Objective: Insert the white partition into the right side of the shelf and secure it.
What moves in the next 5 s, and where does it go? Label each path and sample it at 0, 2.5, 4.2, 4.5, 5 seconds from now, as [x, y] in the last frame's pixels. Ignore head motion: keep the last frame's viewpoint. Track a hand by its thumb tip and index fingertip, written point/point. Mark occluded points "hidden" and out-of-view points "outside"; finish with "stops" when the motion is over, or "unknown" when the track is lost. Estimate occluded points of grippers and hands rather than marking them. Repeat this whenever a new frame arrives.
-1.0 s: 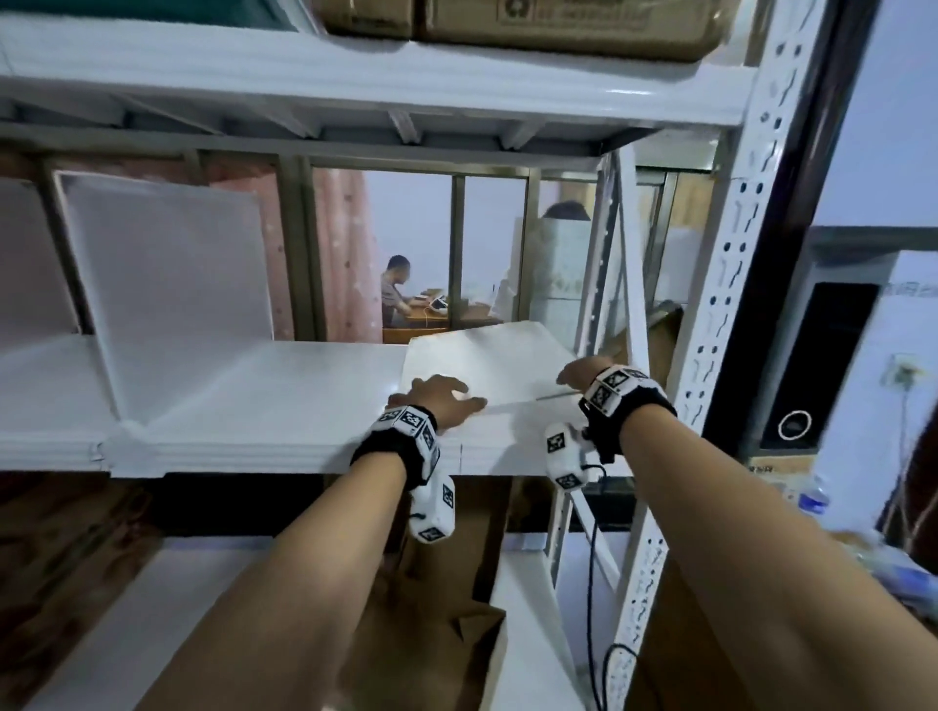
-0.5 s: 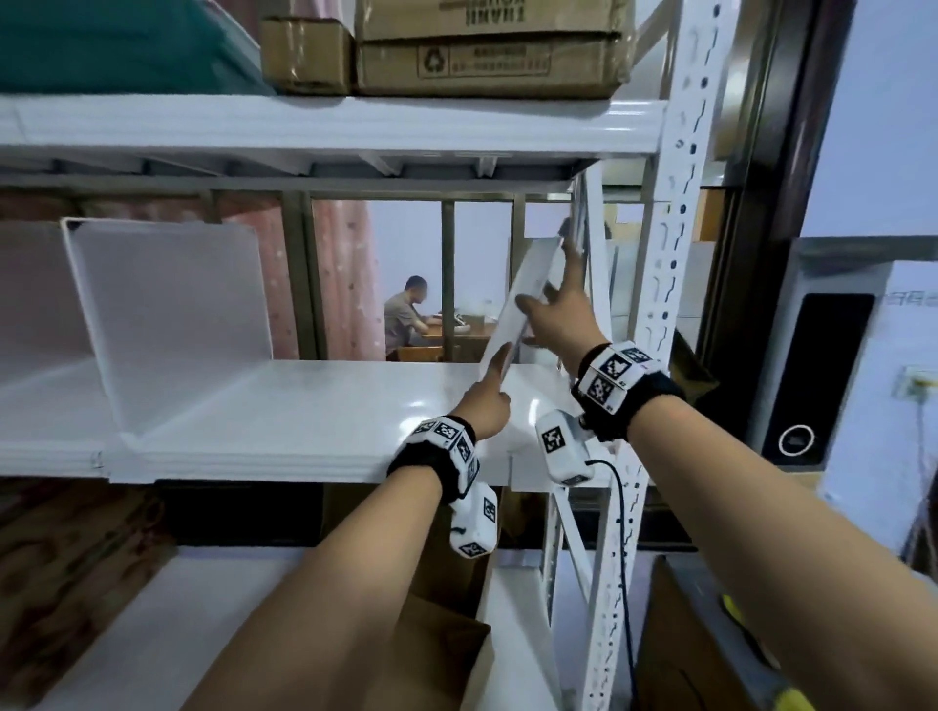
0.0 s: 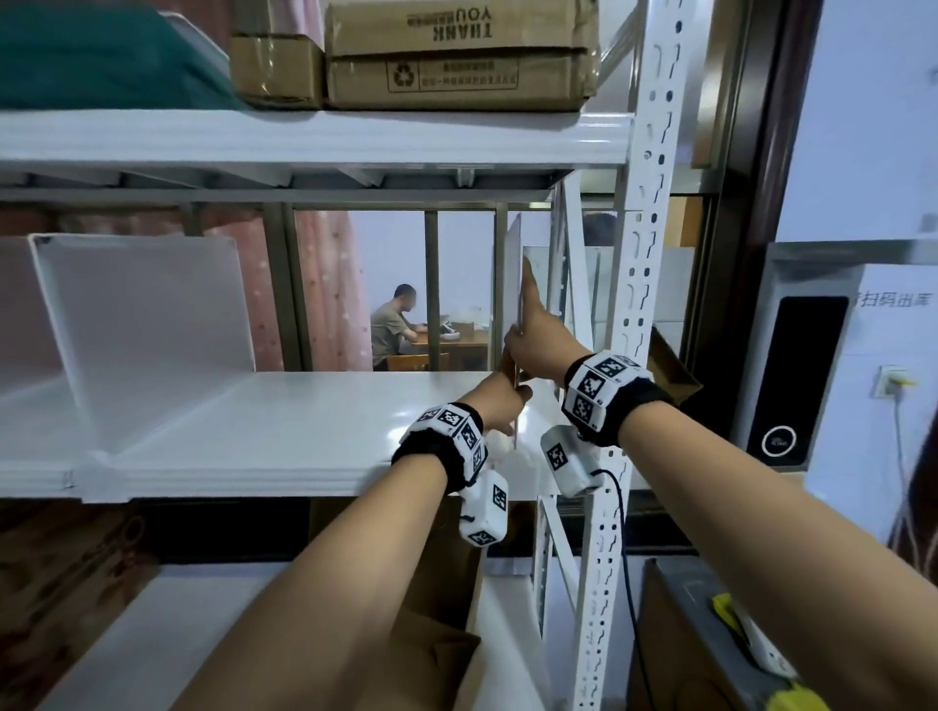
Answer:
white translucent partition panel: [514, 311] [506, 321] [511, 323] [511, 338] [511, 334]
right hand: [515, 333]/[527, 259] [521, 299]/[519, 231] [517, 302]/[528, 230] [516, 308]/[534, 305] [527, 479]/[533, 510]

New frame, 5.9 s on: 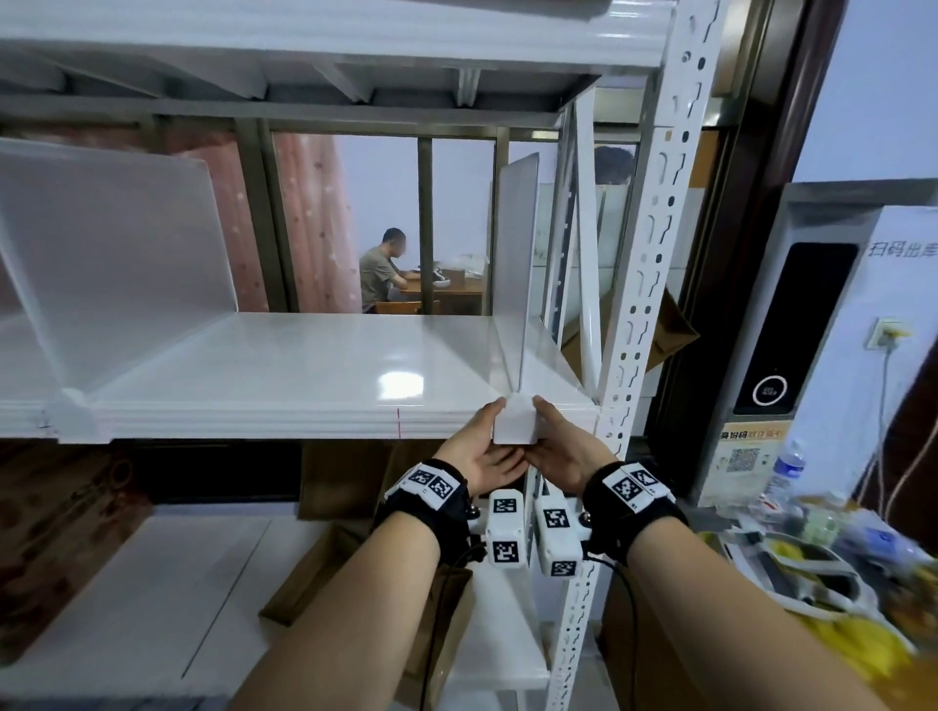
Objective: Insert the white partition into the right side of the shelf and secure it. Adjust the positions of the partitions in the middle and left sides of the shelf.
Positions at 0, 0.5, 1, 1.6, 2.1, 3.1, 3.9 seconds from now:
white translucent partition panel: [514, 267] [514, 267] [458, 263] [407, 264] stops
left hand: [516, 402]/[508, 427] [511, 405]/[506, 415] [444, 418]/[440, 424] [393, 405]/[388, 415] [376, 398]/[370, 413] [392, 401]/[382, 416] [397, 405]/[389, 391]
right hand: [533, 398]/[517, 420] [529, 398]/[512, 427] [470, 406]/[456, 428] [413, 396]/[403, 421] [424, 385]/[437, 411] [411, 398]/[413, 414] [405, 403]/[416, 378]

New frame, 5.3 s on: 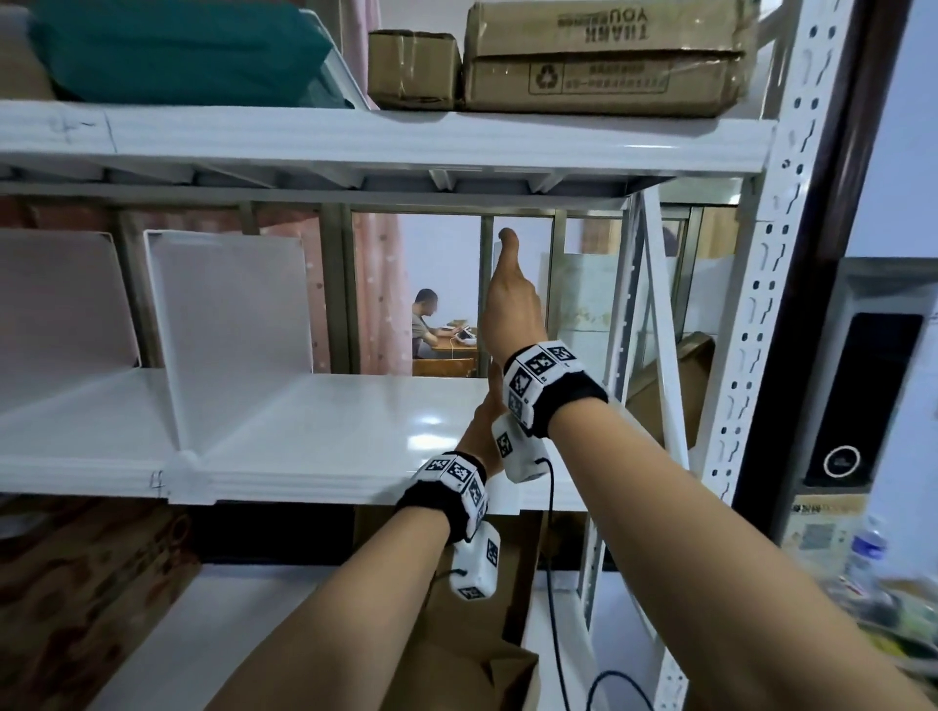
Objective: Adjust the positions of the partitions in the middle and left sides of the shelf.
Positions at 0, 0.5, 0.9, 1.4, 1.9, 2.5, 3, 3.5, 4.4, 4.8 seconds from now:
right hand: [503, 305]/[506, 239] [503, 319]/[519, 237] [491, 291]/[515, 218] [263, 305]/[294, 268] [139, 260]/[180, 230] [177, 291]/[183, 228] [158, 298]/[171, 226] [159, 298]/[165, 219] [155, 309]/[169, 229] [146, 295]/[169, 227]

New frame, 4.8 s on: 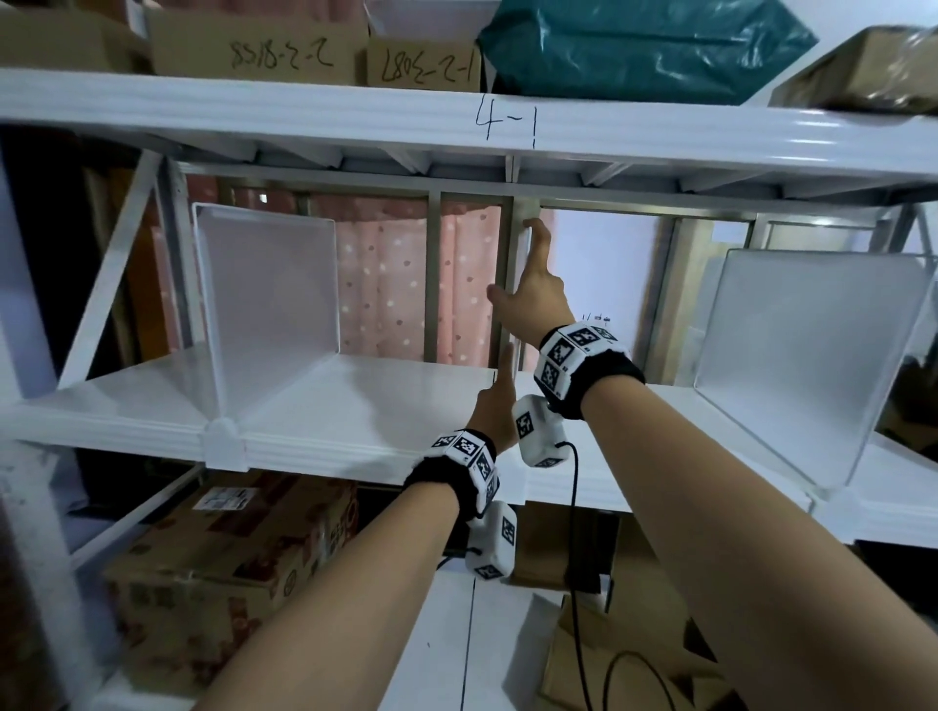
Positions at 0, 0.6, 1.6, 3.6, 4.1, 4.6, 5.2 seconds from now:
left hand: [519, 407]/[509, 359] [529, 404]/[512, 344] [366, 352]/[354, 321] [235, 383]/[226, 332] unknown
right hand: [501, 292]/[532, 224] [503, 287]/[535, 224] [379, 283]/[413, 220] [216, 293]/[199, 198] unknown

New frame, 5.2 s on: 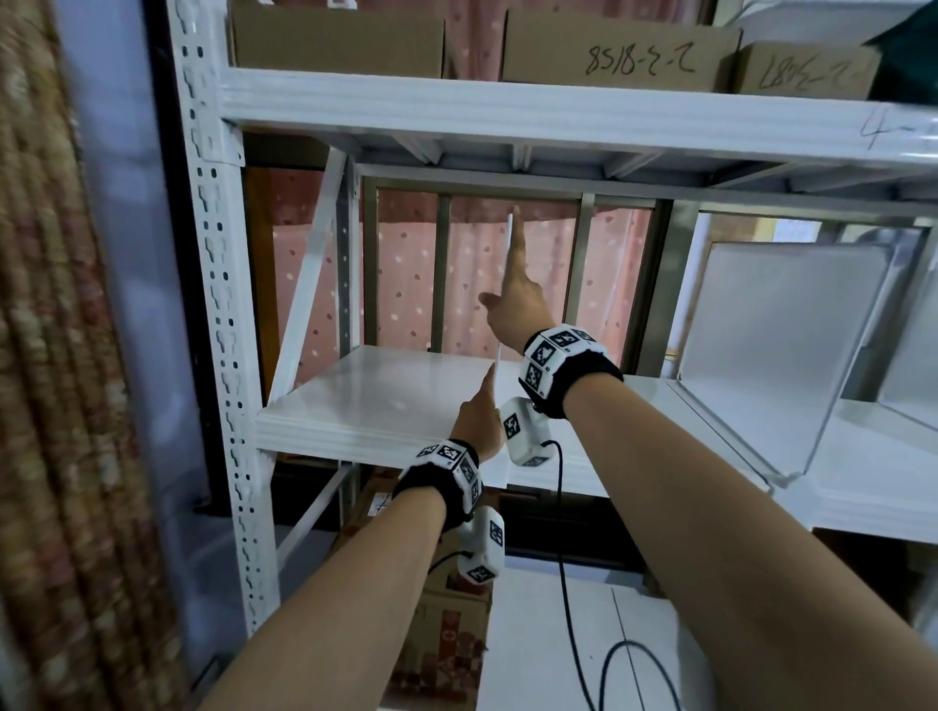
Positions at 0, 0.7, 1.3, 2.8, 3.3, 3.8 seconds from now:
white translucent partition panel: [503, 320] [502, 322] [500, 318] [456, 308] stops
left hand: [490, 418]/[485, 367] [471, 421]/[465, 465] [484, 438]/[477, 473] [795, 489]/[769, 490] [825, 497]/[819, 523] outside
right hand: [491, 299]/[523, 217] [502, 443]/[508, 476] [497, 451]/[481, 486] unknown

